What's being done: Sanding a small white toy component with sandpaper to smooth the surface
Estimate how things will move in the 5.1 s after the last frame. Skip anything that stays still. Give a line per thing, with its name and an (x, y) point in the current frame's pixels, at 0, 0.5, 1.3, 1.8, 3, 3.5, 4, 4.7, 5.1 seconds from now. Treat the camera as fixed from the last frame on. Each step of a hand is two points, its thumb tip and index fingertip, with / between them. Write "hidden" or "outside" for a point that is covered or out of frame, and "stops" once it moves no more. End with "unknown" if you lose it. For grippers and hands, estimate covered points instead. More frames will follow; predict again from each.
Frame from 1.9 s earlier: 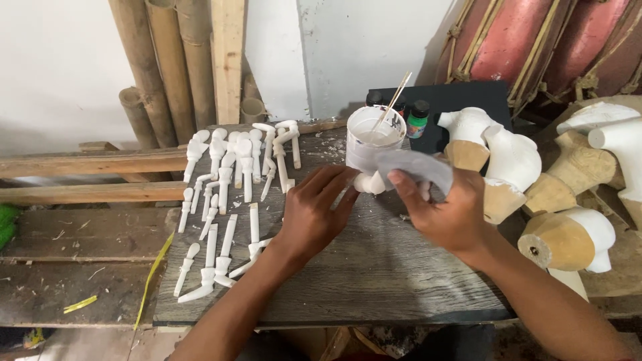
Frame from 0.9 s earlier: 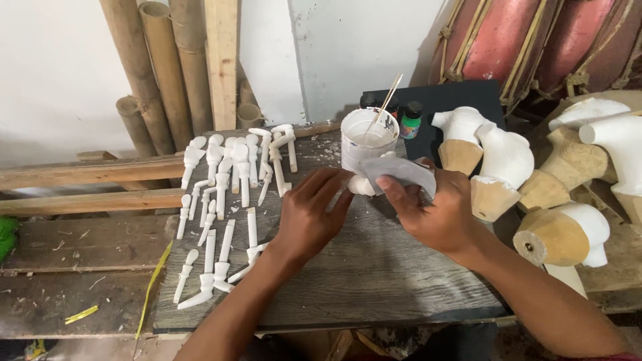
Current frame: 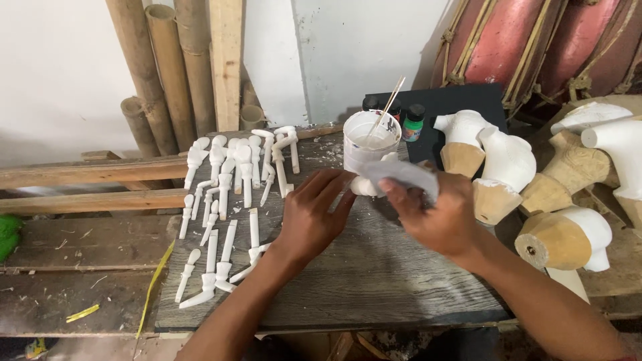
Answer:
gray folded sandpaper: (400, 172) (396, 176) (406, 167) (399, 173) (408, 165) (410, 165) (407, 167) (413, 161) (400, 168)
right hand: (385, 179)/(407, 197) (388, 181)/(413, 196) (385, 175)/(408, 195) (389, 178)/(418, 197) (395, 170)/(420, 191) (396, 172)/(420, 190) (399, 171)/(426, 196) (393, 166)/(416, 183) (382, 175)/(409, 192)

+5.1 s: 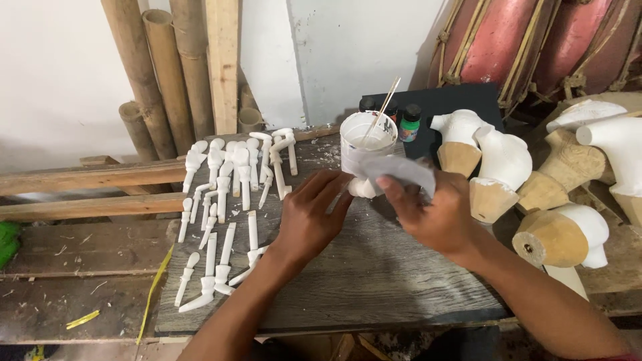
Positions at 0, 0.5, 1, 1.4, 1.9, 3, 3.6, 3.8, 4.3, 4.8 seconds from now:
gray folded sandpaper: (397, 168) (410, 161) (410, 162) (401, 167) (405, 165) (408, 162) (402, 168) (412, 159) stops
right hand: (379, 176)/(406, 192) (395, 165)/(415, 180) (377, 185)/(403, 191) (395, 163)/(418, 176) (372, 171)/(387, 178) (377, 169)/(396, 177) (389, 175)/(412, 194) (385, 177)/(408, 196) (395, 167)/(416, 181) (384, 166)/(406, 184)

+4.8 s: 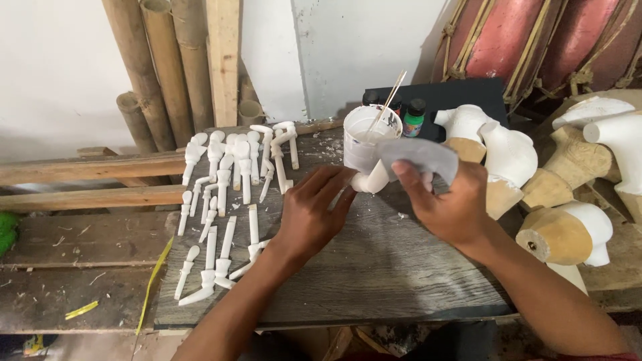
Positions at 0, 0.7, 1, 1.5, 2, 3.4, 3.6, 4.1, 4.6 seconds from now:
right hand: (391, 159)/(413, 178) (394, 165)/(414, 174) (390, 161)/(407, 177) (398, 167)/(419, 182) (395, 154)/(412, 167) (390, 162)/(400, 166) (381, 158)/(397, 168) (384, 160)/(400, 172) (392, 153)/(416, 169)

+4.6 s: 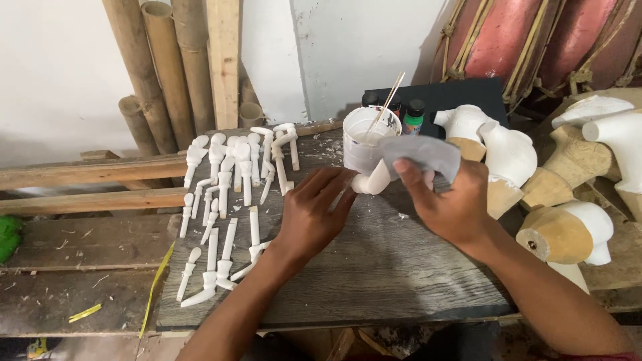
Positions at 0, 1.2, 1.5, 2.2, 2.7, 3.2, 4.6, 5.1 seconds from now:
gray folded sandpaper: (419, 152) (409, 159) stops
right hand: (390, 154)/(414, 169) (387, 164)/(407, 179) (391, 166)/(418, 183) (396, 163)/(418, 184) (384, 165)/(404, 176) (382, 159)/(403, 174) (379, 166)/(394, 173) (385, 163)/(405, 173)

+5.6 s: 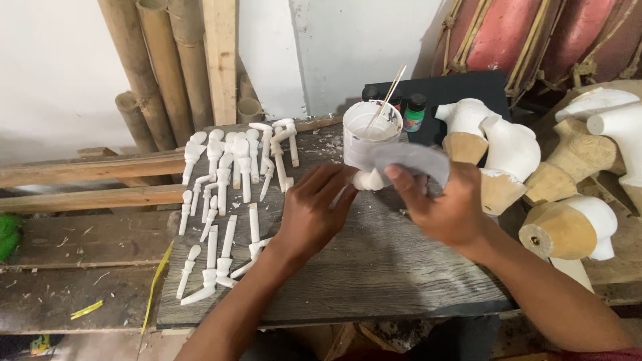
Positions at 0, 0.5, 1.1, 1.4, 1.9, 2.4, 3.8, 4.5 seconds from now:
gray folded sandpaper: (406, 157) (411, 155) (416, 148) (416, 152) (411, 155) (403, 161) (405, 158) (413, 152)
right hand: (381, 165)/(398, 173) (379, 159)/(403, 176) (392, 154)/(416, 166) (393, 154)/(409, 158) (387, 163)/(401, 168) (392, 167)/(417, 185) (392, 166)/(416, 183) (399, 159)/(422, 173)

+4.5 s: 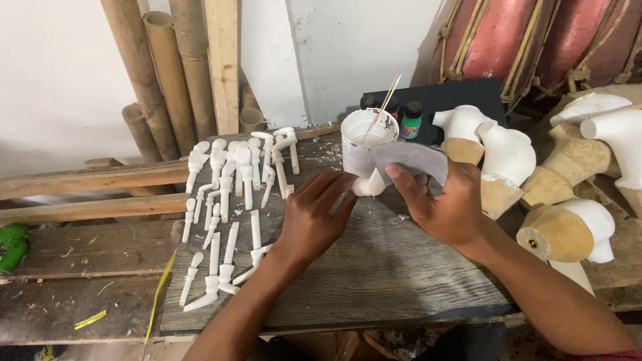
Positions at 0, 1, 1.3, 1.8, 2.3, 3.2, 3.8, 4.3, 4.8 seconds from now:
gray folded sandpaper: (409, 157) (405, 162) (402, 164) (395, 164) (408, 157) (422, 155) (409, 164) stops
right hand: (396, 164)/(419, 178) (392, 168)/(417, 187) (396, 173)/(413, 184) (387, 171)/(407, 182) (394, 165)/(419, 180) (404, 166)/(412, 156) (388, 167)/(412, 184) (389, 162)/(413, 178) (388, 169)/(401, 175)

